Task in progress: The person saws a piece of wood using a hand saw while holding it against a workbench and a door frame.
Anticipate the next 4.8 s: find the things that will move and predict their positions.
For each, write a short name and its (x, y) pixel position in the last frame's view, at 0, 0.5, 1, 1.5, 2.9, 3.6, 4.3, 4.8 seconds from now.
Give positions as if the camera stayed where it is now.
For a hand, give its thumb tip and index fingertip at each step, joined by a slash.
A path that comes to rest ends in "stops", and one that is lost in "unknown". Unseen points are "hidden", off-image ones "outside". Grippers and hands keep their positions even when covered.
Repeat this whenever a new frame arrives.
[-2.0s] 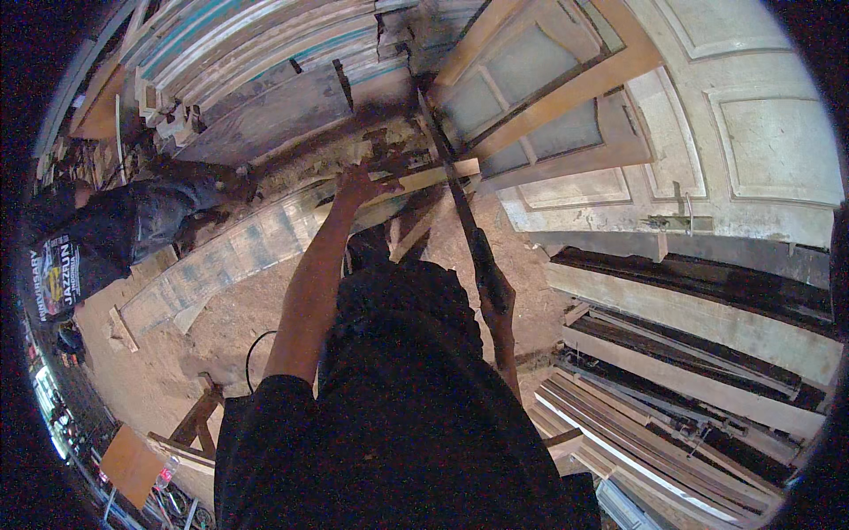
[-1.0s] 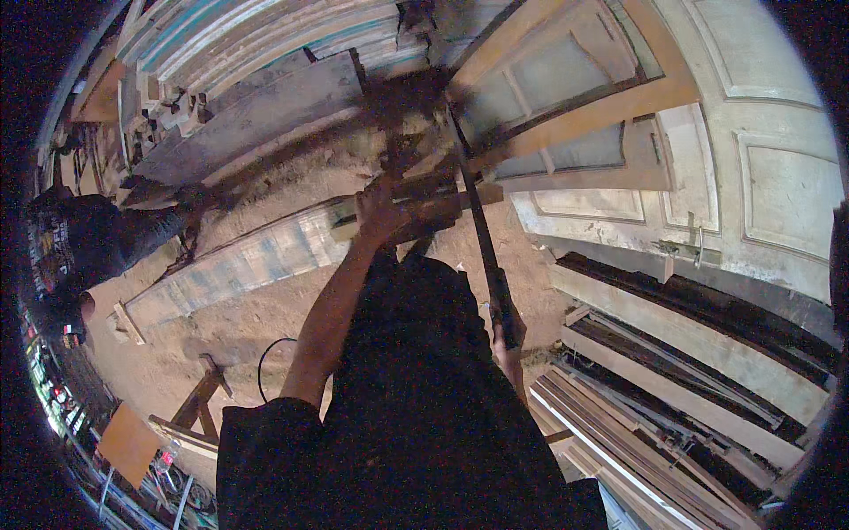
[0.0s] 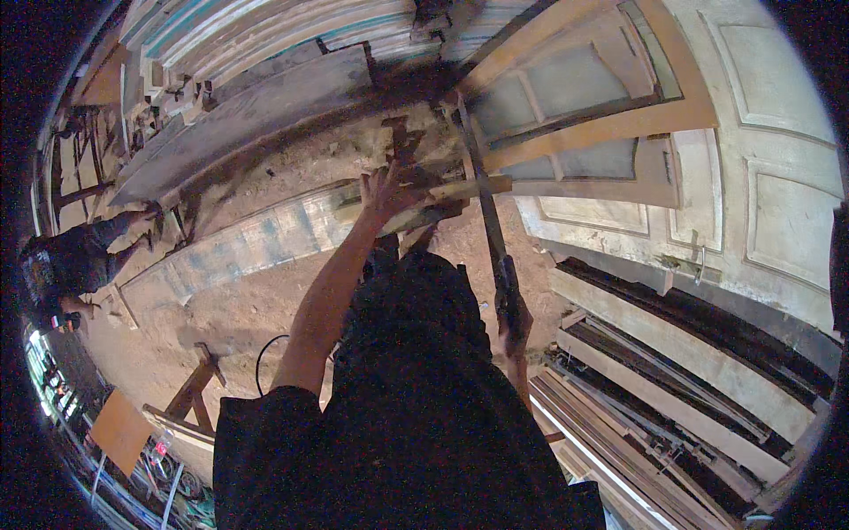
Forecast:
hand saw with dark handle: (488, 219) (494, 213) (486, 189) (489, 193) (508, 187) (493, 164) (510, 194) (516, 187)
long pale wooden strip: (422, 197) (424, 182) (414, 153) (415, 160) stops
left hand: (427, 199)/(396, 156) (419, 184)/(403, 149) (420, 141)/(390, 129) (423, 138)/(402, 127) (421, 135)/(408, 130) (423, 135)/(413, 128) (413, 137)/(403, 135) (408, 133)/(399, 132)
right hand: (501, 303)/(506, 291) (501, 297)/(512, 275) (496, 260)/(504, 241) (499, 259)/(508, 241) (539, 274)/(548, 233) (512, 236)/(519, 197) (530, 264)/(535, 222) (530, 262)/(540, 214)

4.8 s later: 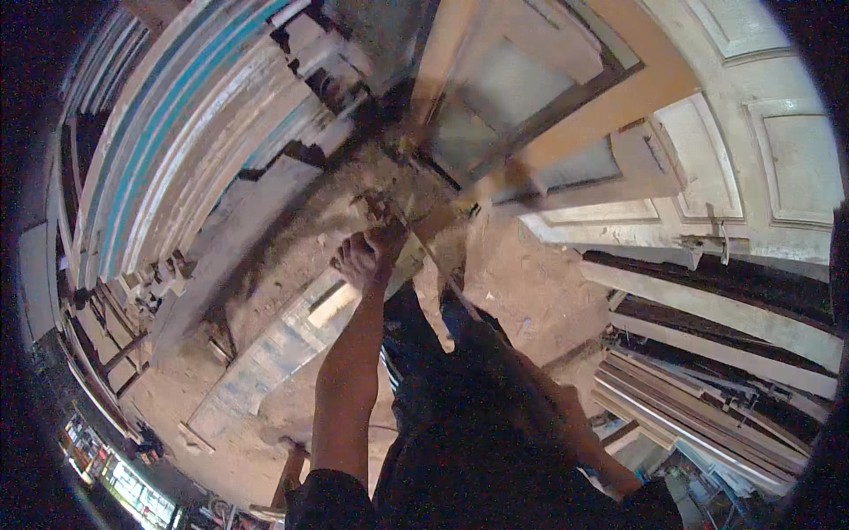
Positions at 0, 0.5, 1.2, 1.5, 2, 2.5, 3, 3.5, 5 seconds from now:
hand saw with dark handle: (464, 305) (462, 325) (440, 265) (425, 241) (460, 287) (421, 251) (451, 292) (429, 270) (486, 263)
long pale wooden strip: (383, 265) (378, 264) (379, 270) (385, 267) (381, 267) (378, 268) (378, 271) (375, 273) (349, 273)
left hand: (359, 239)/(353, 239) (365, 234)/(357, 231) (367, 240)/(355, 233) (366, 244)/(357, 235) (366, 237)/(357, 233) (364, 238)/(360, 238) (374, 241)/(362, 238) (378, 239)/(362, 233) (349, 236)/(336, 236)
right hand: (502, 379)/(497, 328) (497, 377)/(495, 330) (469, 315)/(462, 283) (464, 312)/(457, 275) (467, 320)/(463, 279) (465, 335)/(468, 294) (463, 332)/(465, 294) (464, 325)/(459, 291) (486, 291)/(491, 267)

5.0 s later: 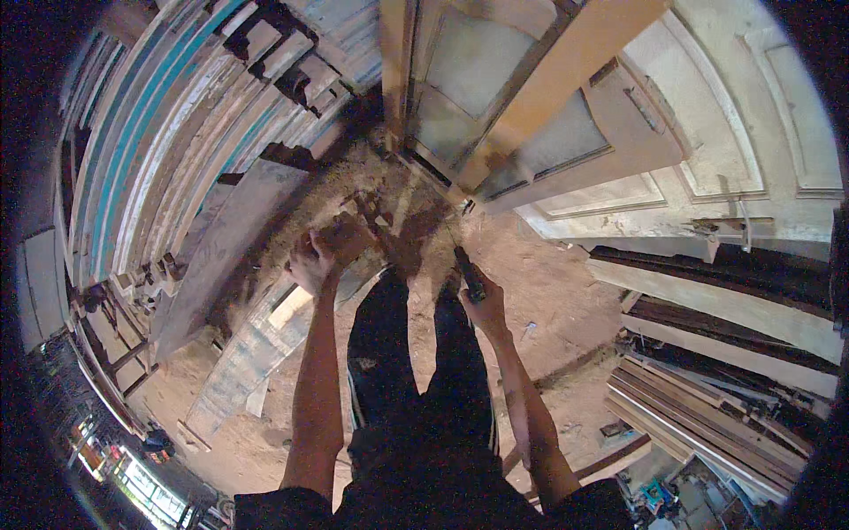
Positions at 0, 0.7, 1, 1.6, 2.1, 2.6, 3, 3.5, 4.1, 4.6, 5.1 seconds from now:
hand saw with dark handle: (463, 261) (514, 288) (515, 303) (519, 308) (520, 298) (522, 295) (529, 434) (495, 456) (486, 487) (492, 500) (496, 487)
long pale wooden strip: (316, 274) (270, 282) (270, 282) (270, 282) (270, 282) (270, 282) hidden hidden hidden hidden hidden
small wooden offcut block: hidden (376, 206) (376, 206) (376, 204) (477, 282) (468, 305) (538, 346) (596, 380) (561, 498) (562, 516) (563, 510)
left hand: (312, 236)/(302, 236) (451, 298)/(449, 283) (393, 258)/(384, 244) (376, 228)/(364, 210) (457, 277)/(455, 277) (454, 274)/(463, 282) (464, 363)/(457, 364) (568, 367)/(563, 359) (546, 472)/(544, 464) (543, 490)/(551, 484) (538, 487)/(553, 483)
right hand: (463, 293)/(468, 266) (514, 319)/(519, 303) (517, 333)/(523, 322) (521, 330)/(528, 327) (522, 314)/(525, 311) (519, 325)/(522, 322) (508, 456)/(518, 446) (485, 460)/(480, 457) (477, 494)/(469, 489) (487, 505)/(476, 501) (483, 497)/(471, 493)

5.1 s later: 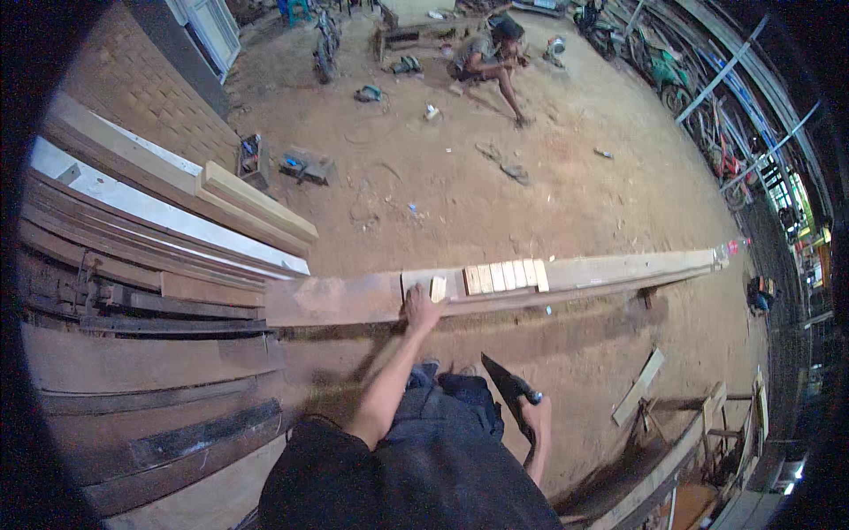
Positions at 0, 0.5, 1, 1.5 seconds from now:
left hand: (456, 302)/(431, 282) (440, 309)/(438, 271) (450, 286)/(447, 273) (447, 279)/(445, 276)

